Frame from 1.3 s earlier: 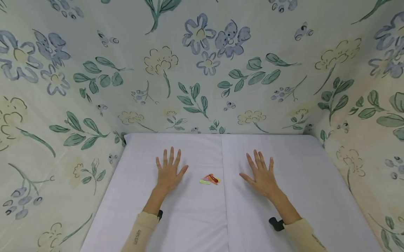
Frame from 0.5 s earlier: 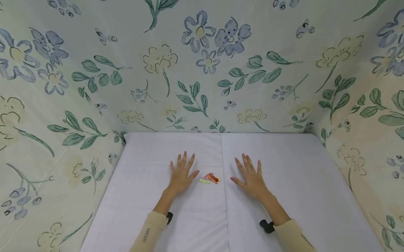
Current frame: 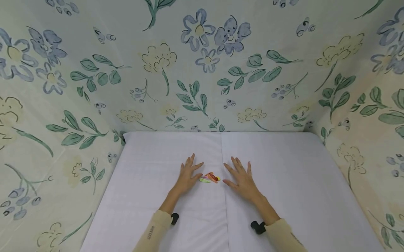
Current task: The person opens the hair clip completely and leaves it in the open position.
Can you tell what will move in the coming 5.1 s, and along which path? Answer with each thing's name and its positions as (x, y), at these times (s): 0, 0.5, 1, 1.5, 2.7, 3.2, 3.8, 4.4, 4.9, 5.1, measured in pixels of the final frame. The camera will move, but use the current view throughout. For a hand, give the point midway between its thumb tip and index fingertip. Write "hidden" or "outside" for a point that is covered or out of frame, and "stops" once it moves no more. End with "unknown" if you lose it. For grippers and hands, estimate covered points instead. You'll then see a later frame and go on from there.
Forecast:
dark red hair clip: (213, 177) (213, 177) (213, 177) (213, 177) (213, 176) (213, 174) (214, 172) (213, 169) stops
left hand: (206, 169) (208, 173) (212, 174) (213, 176) (212, 174) (212, 174) (213, 173) (212, 170) stops
right hand: (227, 173) (223, 178) (219, 180) (219, 180) (221, 178) (221, 176) (222, 173) (220, 171) stops

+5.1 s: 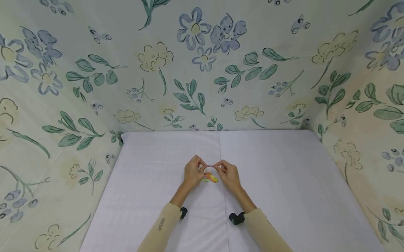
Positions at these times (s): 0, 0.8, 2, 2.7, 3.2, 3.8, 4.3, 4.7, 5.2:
dark red hair clip: (210, 166) (209, 163) (207, 159) (206, 155) stops
left hand: (208, 167) (207, 164) (206, 160) (206, 156) stops
right hand: (217, 167) (215, 165) (214, 160) (213, 156) (213, 154) stops

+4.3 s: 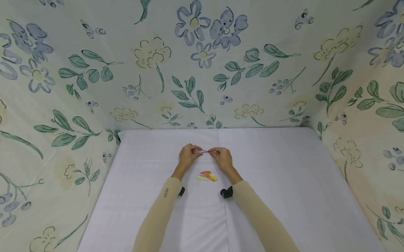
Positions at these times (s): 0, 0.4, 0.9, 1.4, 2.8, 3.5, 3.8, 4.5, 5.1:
left hand: (205, 152) (204, 152) (204, 154) (203, 157) (210, 176) (211, 177) (211, 178) (210, 178) (208, 173)
right hand: (213, 152) (212, 152) (213, 151) (215, 155) (217, 180) (218, 182) (218, 181) (216, 181) (216, 175)

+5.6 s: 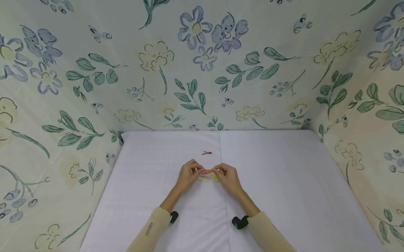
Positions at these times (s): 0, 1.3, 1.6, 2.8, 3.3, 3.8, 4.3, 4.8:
orange hair clip: (209, 171) (206, 164) (205, 164) (206, 163) (207, 160) (207, 158) stops
left hand: (207, 170) (204, 166) (205, 165) (205, 163) (206, 161) (206, 157) stops
right hand: (215, 171) (212, 166) (213, 166) (213, 164) (213, 162) (214, 160) (214, 159) (214, 157)

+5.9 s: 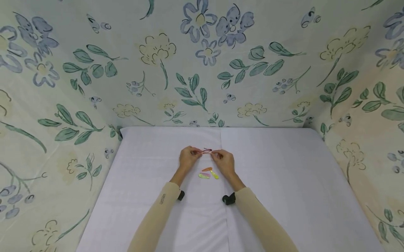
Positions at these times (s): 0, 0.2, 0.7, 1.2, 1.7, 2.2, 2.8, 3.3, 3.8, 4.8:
left hand: (204, 153) (203, 156) (205, 169) (206, 171) (206, 171) (207, 170) (206, 171) (207, 170) stops
right hand: (215, 154) (216, 155) (219, 162) (216, 168) (214, 169) (212, 169) (213, 170) (212, 170) (213, 168) (215, 169)

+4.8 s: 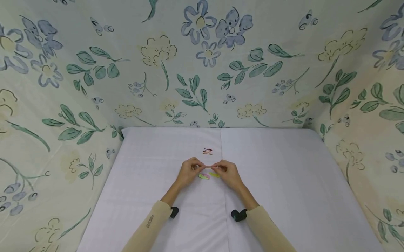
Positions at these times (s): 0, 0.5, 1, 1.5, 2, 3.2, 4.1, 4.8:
coral pink hair clip: (208, 167) (208, 165) (209, 167) (208, 164) (208, 164) (207, 162) (207, 158) (207, 156)
left hand: (208, 168) (208, 166) (208, 167) (208, 164) (208, 163) (206, 162) (206, 158) (206, 157)
right hand: (215, 168) (215, 166) (216, 167) (215, 165) (216, 164) (215, 164) (215, 159) (215, 157)

